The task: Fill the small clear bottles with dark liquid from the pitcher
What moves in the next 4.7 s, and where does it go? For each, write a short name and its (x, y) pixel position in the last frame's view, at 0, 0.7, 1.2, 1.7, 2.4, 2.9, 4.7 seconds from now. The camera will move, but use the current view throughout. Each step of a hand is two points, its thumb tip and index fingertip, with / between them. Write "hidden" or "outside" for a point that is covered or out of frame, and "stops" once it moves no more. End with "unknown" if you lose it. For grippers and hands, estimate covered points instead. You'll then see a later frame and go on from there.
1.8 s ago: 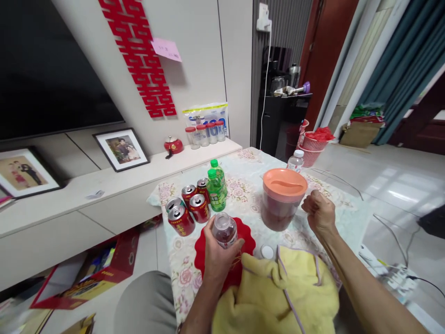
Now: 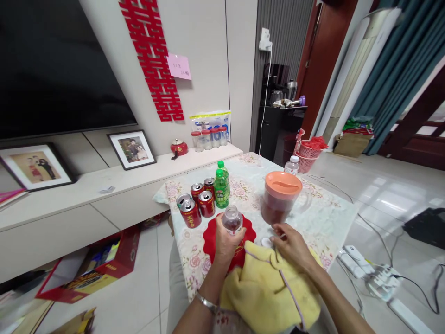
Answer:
white bottle cap: (266, 242) (269, 240) (243, 213) hidden hidden hidden hidden
left hand: (242, 227)/(227, 214) (240, 235)/(229, 217) (239, 236)/(229, 218) (242, 231)/(228, 219) (243, 231)/(228, 219) (240, 232)/(228, 222) unknown
right hand: (272, 237)/(272, 230) (266, 241)/(266, 233) (242, 218)/(235, 205) (226, 223)/(223, 223) (230, 225)/(225, 222) (234, 225)/(227, 227) (232, 224)/(229, 228)

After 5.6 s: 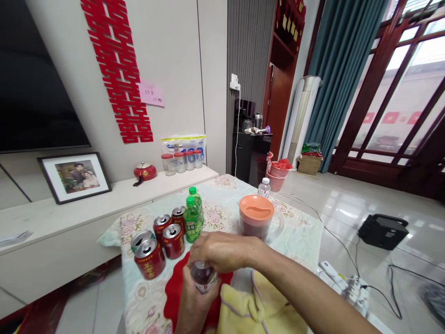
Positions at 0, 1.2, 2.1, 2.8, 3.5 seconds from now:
left hand: (215, 274)/(198, 267) (216, 276)/(201, 261) (217, 280)/(202, 257) stops
right hand: (205, 266)/(195, 272) (206, 268)/(189, 259) (201, 265)/(198, 261) (198, 265)/(202, 255) (199, 268)/(194, 251)

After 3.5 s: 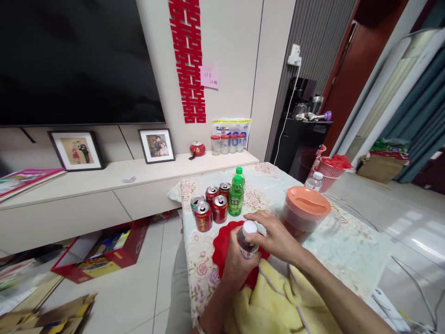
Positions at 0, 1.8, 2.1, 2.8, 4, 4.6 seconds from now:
yellow towel: (286, 302) (286, 302) (286, 302) (286, 302) (263, 291) (262, 288)
right hand: (246, 236)/(241, 221) (235, 233)/(239, 231) (236, 239)/(240, 232) (237, 234)/(238, 227) (259, 240)/(251, 227) (260, 223)/(248, 219)

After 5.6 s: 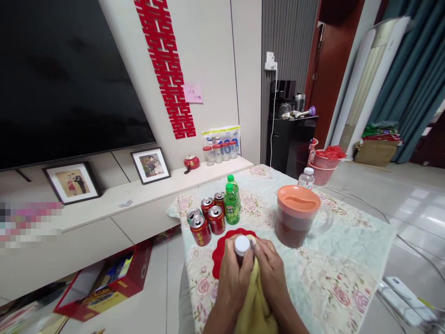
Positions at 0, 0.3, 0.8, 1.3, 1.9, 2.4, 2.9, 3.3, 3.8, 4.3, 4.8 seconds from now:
white bottle cap: (242, 244) (240, 244) (239, 246) (237, 246) (235, 245) (232, 243) stops
yellow towel: (252, 299) (254, 296) (254, 290) (259, 288) (260, 284) (261, 283) (261, 284) (260, 284) (253, 292) (252, 294) (254, 290)
left hand: (247, 244)/(244, 244) (245, 248)/(243, 243) (246, 247)/(240, 249) (245, 263)/(240, 247) (243, 256)/(235, 242) (237, 262)/(228, 238) (237, 263)/(228, 236) (233, 265)/(228, 238) (234, 265)/(230, 235) (239, 263)/(228, 235) (233, 267)/(229, 239)
right hand: (255, 244)/(246, 240) (254, 254)/(245, 255) (256, 263)/(246, 243) (252, 263)/(243, 263) (251, 264)/(245, 243) (248, 263)/(239, 254) (248, 264)/(238, 247) (248, 268)/(237, 253) (250, 264)/(240, 245) (251, 269)/(243, 247) (250, 267)/(239, 251)

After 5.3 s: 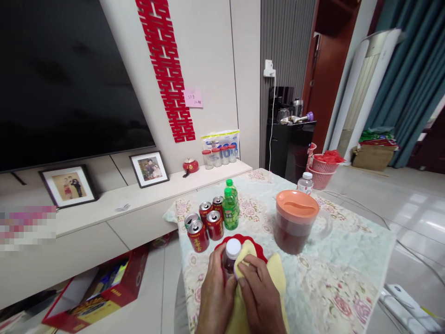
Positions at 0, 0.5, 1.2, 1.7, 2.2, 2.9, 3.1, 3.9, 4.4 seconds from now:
yellow towel: (252, 288) (254, 295) (250, 289) (252, 290) (259, 295) (251, 290) (251, 288) (258, 295) (254, 292)
right hand: (246, 277)/(237, 265) (249, 261)/(239, 252) (249, 273)/(241, 256) (249, 269)/(243, 248) (247, 276)/(236, 262) (247, 267)/(238, 246) (245, 276)/(237, 254) (241, 269)/(232, 262) (247, 274)/(242, 252)

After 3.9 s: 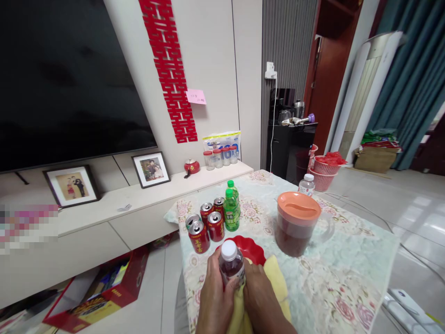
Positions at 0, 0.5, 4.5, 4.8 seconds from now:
white bottle cap: (229, 249) (229, 248) (236, 251) (239, 249)
yellow towel: (258, 297) (254, 294) (247, 283) (258, 284)
left hand: (231, 276)/(223, 249) (231, 274)/(224, 253) (239, 260)/(238, 262) (253, 269)/(239, 258)
right hand: (242, 270)/(232, 263) (248, 275)/(242, 253) (239, 258)/(240, 242) (259, 258)/(252, 248)

